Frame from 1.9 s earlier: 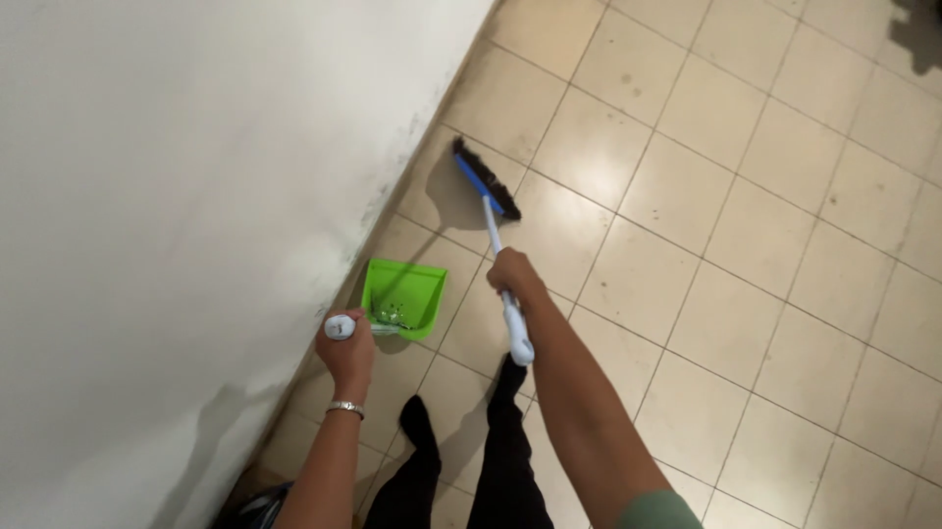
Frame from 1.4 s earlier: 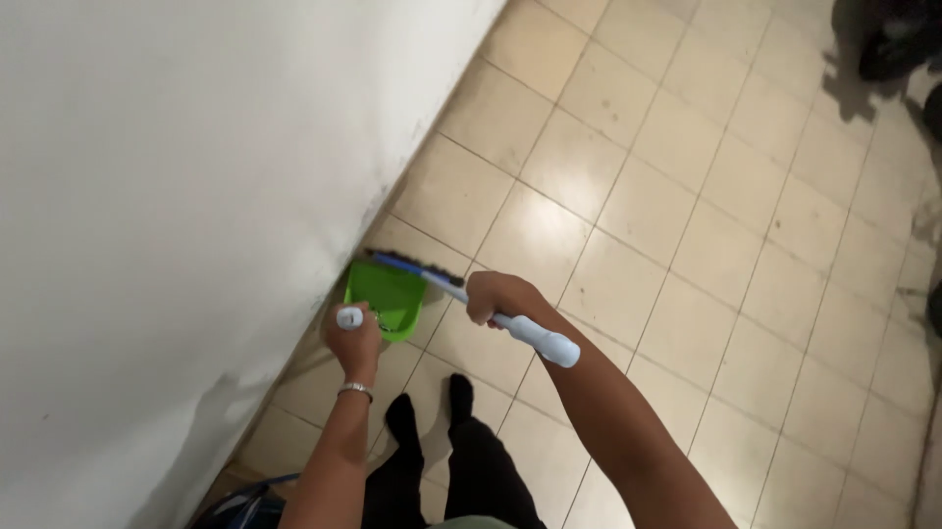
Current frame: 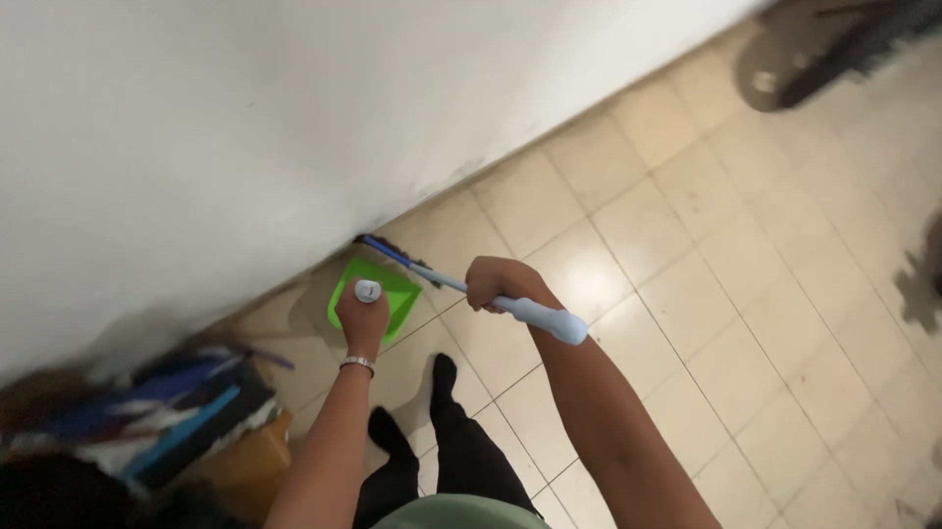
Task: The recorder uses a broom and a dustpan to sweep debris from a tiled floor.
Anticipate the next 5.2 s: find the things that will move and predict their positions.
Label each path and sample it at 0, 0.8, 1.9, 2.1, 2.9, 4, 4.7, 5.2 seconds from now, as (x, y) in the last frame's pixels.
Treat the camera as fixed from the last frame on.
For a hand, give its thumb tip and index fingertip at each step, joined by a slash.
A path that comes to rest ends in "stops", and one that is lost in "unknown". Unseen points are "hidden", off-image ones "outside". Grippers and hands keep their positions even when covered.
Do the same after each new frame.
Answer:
blue broom with black bristles: (446, 281) (674, 203) (697, 93) (694, 95) (759, 116) (743, 243) (656, 191) (794, 157)
green long-handled dustpan: (383, 297) (613, 189) (675, 78) (680, 75) (695, 103) (728, 215) (653, 151) (746, 128)
left hand: (379, 290)/(375, 292) (601, 161)/(592, 167) (661, 84)/(664, 79) (668, 80)/(669, 75) (691, 100)/(693, 96) (714, 209)/(722, 208) (642, 139)/(651, 137) (746, 102)/(750, 100)
right hand: (482, 304)/(480, 306) (668, 237)/(665, 241) (694, 118)/(688, 124) (706, 120)/(700, 127) (778, 132)/(770, 139) (740, 271)/(733, 271) (669, 214)/(661, 215) (780, 177)/(776, 186)

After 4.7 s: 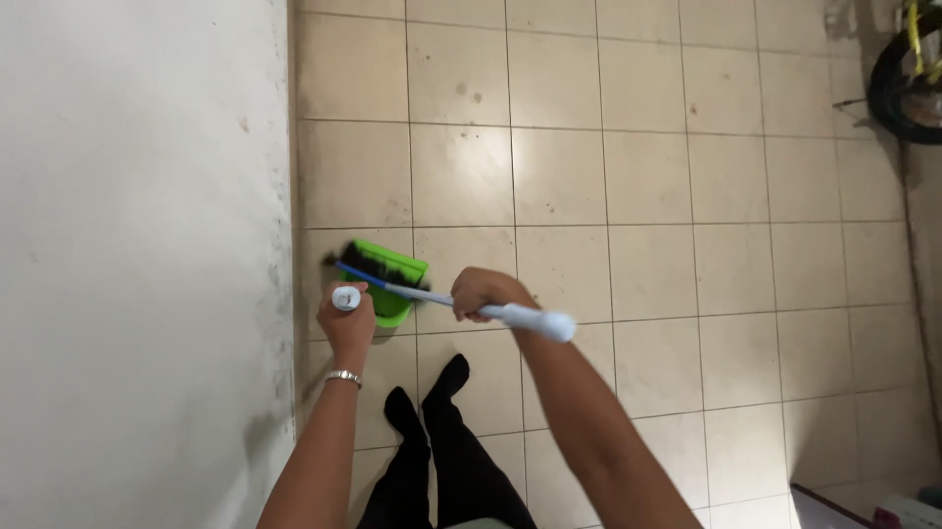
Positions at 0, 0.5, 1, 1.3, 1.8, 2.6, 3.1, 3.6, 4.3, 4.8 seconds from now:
blue broom with black bristles: (431, 297) (497, 123) outside outside outside outside outside outside outside (772, 32)
green long-handled dustpan: (381, 288) (424, 170) outside outside outside outside outside outside outside outside
left hand: (359, 294)/(363, 282) (391, 145)/(392, 141) outside outside outside outside outside outside outside outside
right hand: (465, 308)/(460, 308) (508, 160)/(515, 173) (519, 3)/(519, 15) outside outside outside outside outside outside (743, 12)/(732, 30)

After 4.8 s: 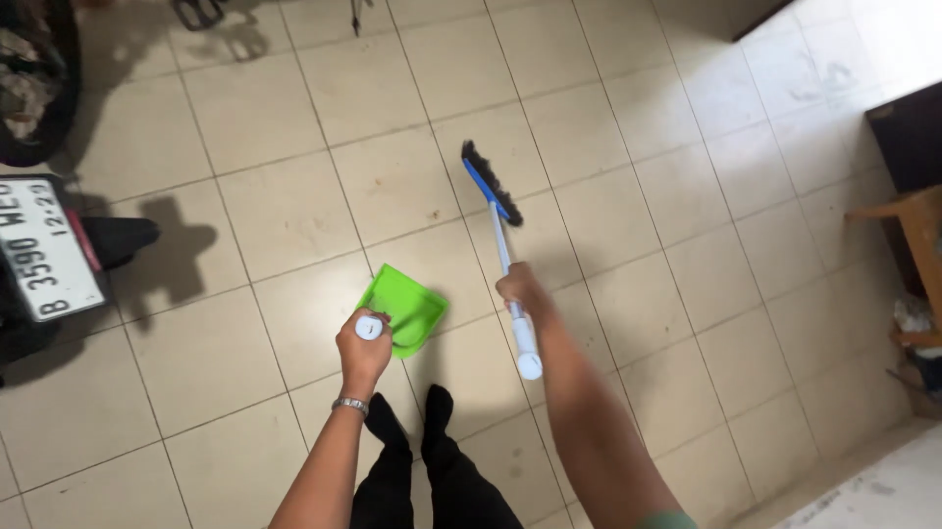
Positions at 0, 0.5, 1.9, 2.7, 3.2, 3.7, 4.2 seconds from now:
blue broom with black bristles: (502, 247) (503, 308) (650, 183) (629, 280) (697, 339) (707, 249) (745, 177)
green long-handled dustpan: (402, 310) (437, 315) (578, 161) (568, 245) (667, 243) (725, 214) (732, 101)
left hand: (384, 332)/(388, 323) (430, 317)/(434, 309) (565, 163)/(571, 160) (557, 243)/(564, 240) (652, 235)/(661, 234) (706, 198)/(714, 198) (713, 96)/(722, 94)
right hand: (502, 292)/(508, 290) (534, 328)/(537, 332) (654, 218)/(653, 225) (626, 326)/(631, 327) (673, 350)/(667, 354) (708, 279)/(701, 282) (727, 194)/(721, 199)

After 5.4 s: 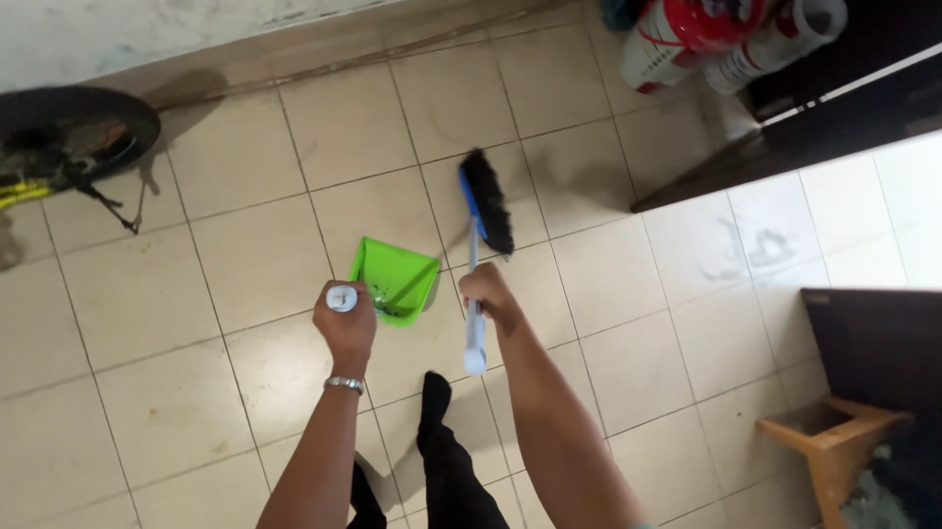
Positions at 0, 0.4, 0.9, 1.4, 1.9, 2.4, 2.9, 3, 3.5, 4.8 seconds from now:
blue broom with black bristles: (474, 256) (450, 265) (387, 167) (270, 281) (278, 252) (362, 385) (390, 339) (416, 391) (337, 505) (392, 468)
green long-handled dustpan: (393, 282) (376, 268) (283, 271) (231, 333) (255, 388) (325, 461) (383, 518) (395, 521) outside outside
left hand: (362, 291)/(364, 288) (356, 277)/(358, 272) (252, 300)/(249, 296) (213, 373)/(207, 367) (241, 426)/(237, 419) (313, 469)/(306, 466) outside outside outside outside
right hand: (457, 296)/(469, 301) (478, 292)/(486, 297) (390, 183)/(398, 197) (312, 289)/(323, 288) (328, 261)/(331, 255) (400, 365)/(399, 359) (434, 343)/(442, 342) (444, 388)/(457, 381) (378, 498)/(353, 475) (428, 450)/(438, 444)

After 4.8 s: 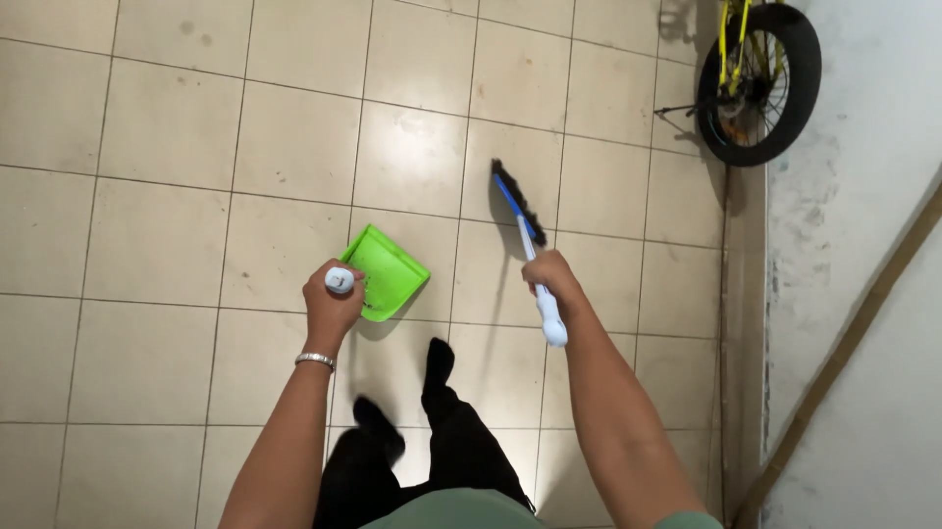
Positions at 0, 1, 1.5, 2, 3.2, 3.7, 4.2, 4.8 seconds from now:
blue broom with black bristles: (527, 244) (431, 252) (358, 35) outside outside outside outside outside
green long-handled dustpan: (383, 273) (332, 307) (265, 61) outside outside outside outside outside
left hand: (355, 286)/(360, 278) (296, 279)/(295, 274) (208, 38)/(209, 26) outside outside outside outside outside
right hand: (526, 277)/(529, 287) (439, 288)/(440, 283) (370, 65)/(375, 70) outside outside outside outside outside

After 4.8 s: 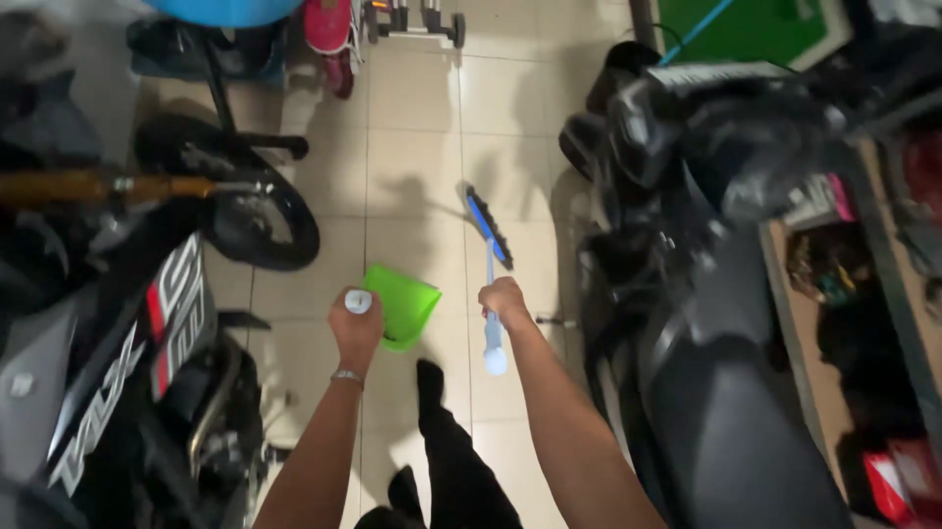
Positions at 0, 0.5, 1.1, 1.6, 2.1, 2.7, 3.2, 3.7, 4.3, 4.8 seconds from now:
blue broom with black bristles: (490, 269) (460, 101) outside outside outside outside outside outside outside outside
green long-handled dustpan: (399, 306) (403, 208) (495, 29) outside outside outside outside outside outside outside
left hand: (370, 301)/(370, 304) (381, 212)/(379, 215) (484, 6)/(482, 8) outside outside outside outside outside outside outside
right hand: (487, 302)/(484, 311) (476, 192)/(474, 193) (551, 43)/(553, 43) outside outside outside outside outside outside outside

